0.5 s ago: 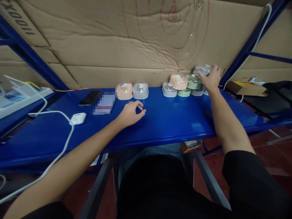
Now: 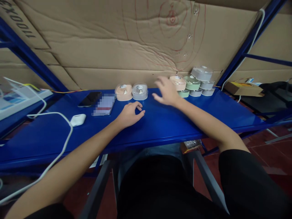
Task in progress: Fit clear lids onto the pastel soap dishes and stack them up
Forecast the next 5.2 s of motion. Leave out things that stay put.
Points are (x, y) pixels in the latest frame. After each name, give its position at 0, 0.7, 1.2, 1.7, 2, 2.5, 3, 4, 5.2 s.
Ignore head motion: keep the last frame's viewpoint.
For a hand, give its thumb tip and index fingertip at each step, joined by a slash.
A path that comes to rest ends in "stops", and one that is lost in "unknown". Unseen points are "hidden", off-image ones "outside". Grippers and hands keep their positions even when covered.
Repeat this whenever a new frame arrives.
gray slotted soap dish insert: (140, 92) (149, 104) (148, 112) (150, 113) (151, 110) (139, 101) (137, 102) (149, 113) (151, 114)
clear plastic lid: (140, 89) (148, 101) (148, 110) (161, 96) (162, 98) stops
left hand: (144, 111)/(142, 109) (140, 105)/(138, 103) (150, 123)/(145, 99) (150, 123)/(149, 105) (150, 118)/(150, 114) (140, 106)/(136, 103) (139, 108)/(132, 103) (148, 123)/(147, 106) (151, 122)/(150, 108)
right hand: (154, 95)/(154, 83) (142, 104)/(147, 97) (150, 122)/(142, 104) (159, 104)/(158, 94) (159, 104)/(161, 97) (162, 110)/(163, 98) (163, 112)/(163, 97) (163, 110)/(164, 99) (163, 107)/(165, 98)

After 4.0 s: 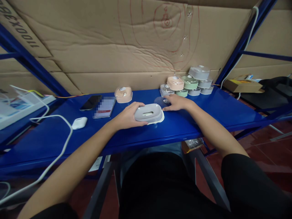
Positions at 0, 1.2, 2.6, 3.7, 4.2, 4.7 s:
clear plastic lid: (162, 102) (161, 100) (157, 95) (148, 111) stops
white soap dish base: (155, 121) (155, 121) (155, 121) (149, 123) stops
right hand: (162, 111)/(163, 99) (162, 108)/(164, 98) (156, 106)/(155, 92) (151, 123)/(143, 105) stops

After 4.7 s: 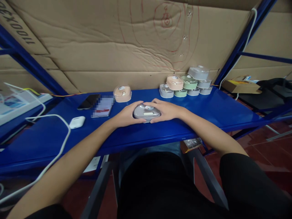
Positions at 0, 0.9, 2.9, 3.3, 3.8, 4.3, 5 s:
gray slotted soap dish insert: (147, 113) (184, 67) (186, 75) stops
clear plastic lid: (147, 110) (184, 64) (185, 71) stops
peach slotted soap dish insert: (122, 94) (122, 94) hidden (130, 104) (144, 110) (145, 111) (136, 97)
clear plastic lid: (122, 91) (122, 91) hidden (130, 101) (144, 108) (156, 94) (159, 99)
left hand: (146, 121)/(145, 102) (138, 106)/(134, 95) unknown
right hand: (151, 123)/(143, 104) (179, 75)/(189, 62) (163, 85)/(167, 74) (156, 92)/(158, 82) (147, 118)/(143, 101) (153, 98)/(160, 93) (156, 106)/(165, 98)

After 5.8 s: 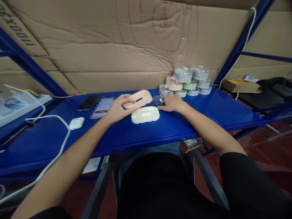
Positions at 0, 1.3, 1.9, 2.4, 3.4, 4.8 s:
gray soap dish with clear lid: (200, 73) (200, 73) (200, 73) (200, 73) (200, 73) (193, 73)
gray slotted soap dish insert: (183, 75) (183, 75) (183, 75) (183, 75) (183, 75) (175, 77)
clear plastic lid: (183, 72) (183, 72) (183, 72) (183, 72) (183, 72) (175, 73)
peach slotted soap dish insert: (138, 100) (148, 110) (145, 111) (190, 51) (195, 64) (187, 70)
clear plastic lid: (159, 100) (147, 106) (145, 108) (192, 48) (196, 60) (187, 66)
gray soap dish with clear lid: (165, 91) (165, 91) (165, 91) (165, 91) (165, 91) (156, 83)
peach soap dish with clear lid: (173, 84) (173, 84) (173, 84) (173, 84) (173, 84) (164, 79)
green soap dish with clear lid: (190, 85) (190, 85) (190, 85) (190, 85) (190, 85) (183, 85)
green soap dish with clear lid: (181, 93) (181, 93) (181, 93) (181, 93) (181, 93) (172, 92)
gray soap dish with clear lid: (193, 92) (193, 92) (193, 92) (193, 92) (193, 92) (186, 93)
gray soap dish with clear lid: (205, 91) (205, 91) (205, 91) (205, 91) (205, 91) (196, 85)
gray soap dish with clear lid: (204, 84) (204, 84) (204, 84) (204, 84) (204, 84) (196, 83)
left hand: (138, 109)/(135, 104) (146, 121)/(139, 96) (142, 121)/(141, 101) (139, 109)/(134, 94) (145, 118)/(143, 106) (144, 118)/(142, 108)
right hand: (157, 108)/(164, 99) (150, 117)/(144, 101) (150, 120)/(142, 101) (182, 65)/(193, 48) (228, 70)/(215, 74) (207, 78)/(199, 85)

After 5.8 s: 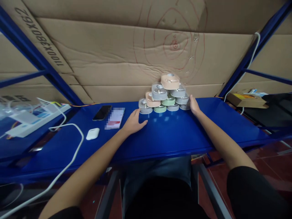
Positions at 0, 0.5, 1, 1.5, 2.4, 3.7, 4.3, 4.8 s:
gray soap dish with clear lid: (183, 91) (171, 91) stops
gray slotted soap dish insert: (164, 92) (153, 93) stops
clear plastic lid: (164, 88) (153, 89) stops
peach slotted soap dish insert: (176, 82) (164, 82) (162, 80) (158, 111) (156, 126) (144, 114) (157, 126) (157, 126)
clear plastic lid: (176, 78) (164, 78) (162, 77) (159, 108) (171, 110) (170, 115) stops
gray soap dish with clear lid: (149, 106) (139, 108) stops
peach soap dish with clear lid: (156, 100) (146, 101) stops
green soap dish with clear lid: (173, 100) (163, 101) stops
green soap dish with clear lid: (164, 108) (155, 109) stops
gray soap dish with clear lid: (177, 107) (168, 108) stops
gray soap dish with clear lid: (190, 106) (181, 108) stops
gray soap dish with clear lid: (187, 99) (178, 101) stops
left hand: (147, 121)/(141, 109) (144, 118)/(136, 108) (142, 115)/(139, 108) (145, 119)/(143, 106) (154, 137)/(157, 120) (146, 122)/(142, 118) (157, 135)/(156, 122) (157, 136)/(156, 120)

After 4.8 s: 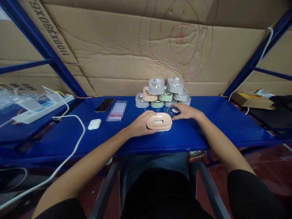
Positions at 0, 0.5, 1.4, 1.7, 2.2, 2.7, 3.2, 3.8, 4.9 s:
gray soap dish with clear lid: (175, 85) (175, 85) (175, 85) (175, 85) (175, 85) (175, 85) (175, 85) (172, 85) (168, 83)
gray slotted soap dish insert: (156, 87) (156, 87) (156, 87) (156, 87) (156, 87) (156, 87) (156, 87) (152, 87) (149, 87)
clear plastic lid: (156, 83) (156, 83) (156, 83) (156, 83) (156, 83) (156, 83) (156, 82) (152, 83) (149, 83)
peach slotted soap dish insert: (159, 122) (159, 122) (157, 121) (157, 121) (163, 122) (212, 106) (194, 99) (191, 99) (191, 100)
clear plastic lid: (172, 110) (171, 107) (158, 118) (158, 119) (163, 120) (212, 104) (194, 96) (191, 96) (191, 97)
gray soap dish with clear lid: (141, 100) (141, 100) (141, 100) (141, 100) (141, 100) (141, 100) (141, 101) (138, 101) (135, 101)
peach soap dish with clear lid: (149, 95) (149, 95) (149, 95) (149, 95) (149, 95) (149, 95) (148, 94) (145, 94) (142, 95)
green soap dish with clear lid: (166, 96) (166, 96) (166, 96) (166, 96) (166, 96) (166, 96) (165, 95) (162, 96) (159, 96)
green soap dish with clear lid: (157, 104) (157, 104) (157, 104) (157, 104) (157, 104) (157, 104) (157, 104) (154, 104) (151, 104)
gray soap dish with clear lid: (185, 102) (185, 102) (185, 102) (185, 102) (185, 102) (185, 102) (183, 103) (180, 103) (174, 105)
right hand: (172, 120)/(169, 107) (170, 116)/(169, 104) (158, 129)/(152, 114) (159, 129)/(151, 114) (163, 130)/(158, 115) (215, 102)/(214, 100) (198, 95)/(199, 95) (193, 95)/(196, 95) (160, 86)/(171, 80)

